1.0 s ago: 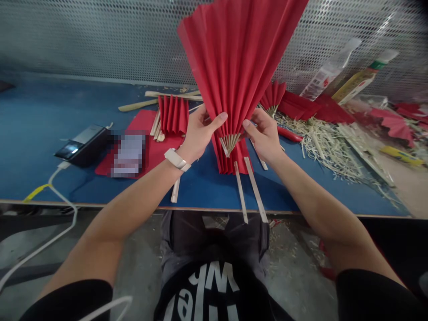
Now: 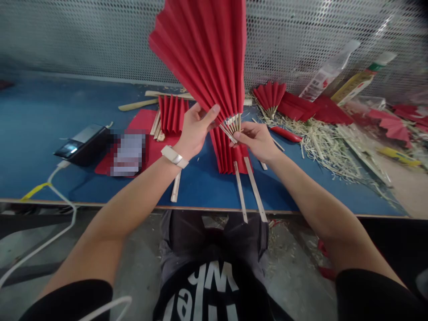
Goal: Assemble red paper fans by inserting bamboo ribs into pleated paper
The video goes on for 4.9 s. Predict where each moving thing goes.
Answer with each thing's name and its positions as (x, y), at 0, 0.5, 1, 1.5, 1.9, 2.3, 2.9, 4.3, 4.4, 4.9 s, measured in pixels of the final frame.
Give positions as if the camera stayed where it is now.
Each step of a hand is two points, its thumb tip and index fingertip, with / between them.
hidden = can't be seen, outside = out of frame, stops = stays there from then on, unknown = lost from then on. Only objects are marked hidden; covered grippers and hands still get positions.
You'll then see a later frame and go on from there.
large red paper fan with bamboo ribs: (213, 58) (245, 43) (260, 38) (245, 43) (239, 46) (178, 66) (216, 50) (235, 50) (237, 47) (239, 43)
left hand: (219, 106)/(218, 103) (241, 128)/(231, 125) (238, 122)/(230, 126) (233, 118)/(227, 131) (232, 122)/(229, 130) (238, 125)/(230, 136) (234, 124)/(231, 116) (238, 123)/(232, 123) (238, 123)/(231, 124) (234, 120)/(228, 126)
right hand: (231, 135)/(229, 136) (231, 131)/(233, 127) (232, 129)/(233, 126) (238, 126)/(229, 129) (236, 125)/(230, 127) (228, 134)/(232, 126) (233, 128)/(231, 123) (232, 128)/(234, 132) (233, 128)/(234, 131) (233, 128)/(234, 127)

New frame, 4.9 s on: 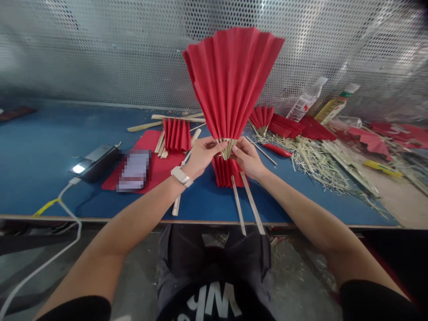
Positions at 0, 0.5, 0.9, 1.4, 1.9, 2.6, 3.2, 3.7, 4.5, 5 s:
large red paper fan with bamboo ribs: (231, 84) (228, 86) (226, 90) (226, 93) (222, 91) (269, 82) (395, 128) (387, 133) (374, 140) (374, 140)
left hand: (230, 140)/(226, 144) (228, 138)/(226, 144) (226, 136)/(225, 141) (225, 137)/(225, 143) (227, 140)/(225, 141) (226, 137)/(225, 142) (230, 139)/(224, 145) (231, 139)/(225, 146) (233, 158)/(231, 159) (217, 152)/(220, 151)
right hand: (230, 147)/(231, 145) (230, 147)/(231, 146) (233, 145)/(229, 145) (230, 151)/(228, 144) (226, 148)/(225, 147) (249, 142)/(247, 141) (354, 137)/(355, 140) unknown

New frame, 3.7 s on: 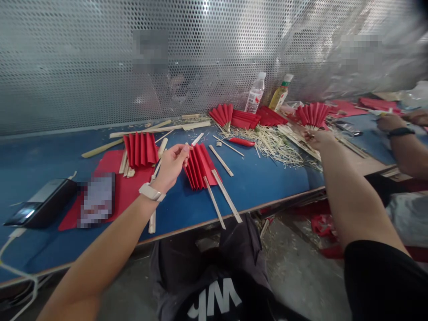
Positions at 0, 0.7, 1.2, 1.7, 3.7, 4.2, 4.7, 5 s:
large red paper fan with bamboo ribs: (311, 113) (303, 121) (303, 121) (303, 121) hidden hidden hidden hidden
left hand: (191, 145)/(192, 151) (202, 161)/(202, 162) (188, 158)/(191, 157) (193, 162)/(200, 165) unknown

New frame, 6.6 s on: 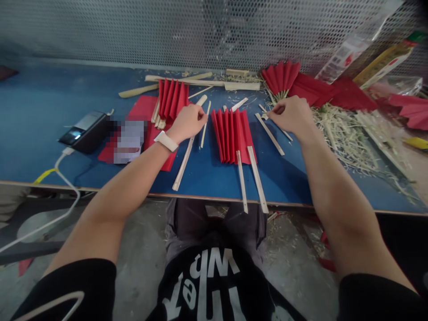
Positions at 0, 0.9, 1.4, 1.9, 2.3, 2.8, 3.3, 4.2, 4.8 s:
thin bamboo rib: (205, 124) (207, 132) (205, 132) (205, 132) (205, 131) (205, 134) hidden hidden hidden
left hand: (204, 116)/(203, 122) (207, 122)/(205, 128) (205, 120)/(202, 124) (207, 121)/(204, 125) (208, 121)/(205, 125) (205, 124)/(205, 122) (227, 127)/(227, 127) (221, 126)/(221, 125) (224, 128)/(224, 128)
right hand: (268, 114)/(268, 116) (290, 120)/(286, 119) unknown

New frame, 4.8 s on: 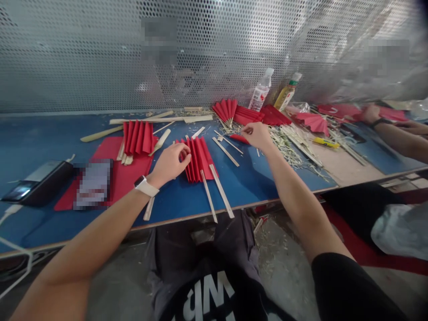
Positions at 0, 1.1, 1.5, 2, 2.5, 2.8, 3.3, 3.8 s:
white tape roll: hidden hidden (221, 121) (206, 132) (203, 141) (205, 139) (195, 136) (194, 138)
left hand: (188, 155)/(188, 155) (191, 157)/(192, 157) (190, 148)/(190, 143) (202, 136)/(202, 142) (198, 142)/(198, 149) (195, 141)/(198, 144) (198, 148)/(194, 139) (197, 143)/(193, 142)

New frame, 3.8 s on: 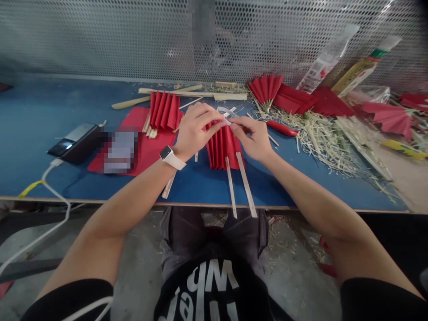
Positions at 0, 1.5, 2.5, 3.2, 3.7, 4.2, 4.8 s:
white tape roll: (225, 116) (222, 118) (222, 128) (221, 129) (216, 109) (216, 113) (220, 124)
strip of white tape: hidden hidden (254, 123) (247, 115) (245, 120) (245, 125) (243, 126)
left hand: (228, 123)/(222, 122) (214, 97)/(213, 110) (240, 127)/(226, 136) (228, 127)/(227, 133) (227, 122)/(228, 125) (227, 122)/(225, 130) (226, 121)/(224, 135)
right hand: (229, 125)/(222, 127) (218, 139)/(225, 123) (229, 126)/(232, 126) (236, 118)/(241, 106) (227, 124)/(233, 117) (230, 124)/(228, 126) (231, 132)/(227, 132)

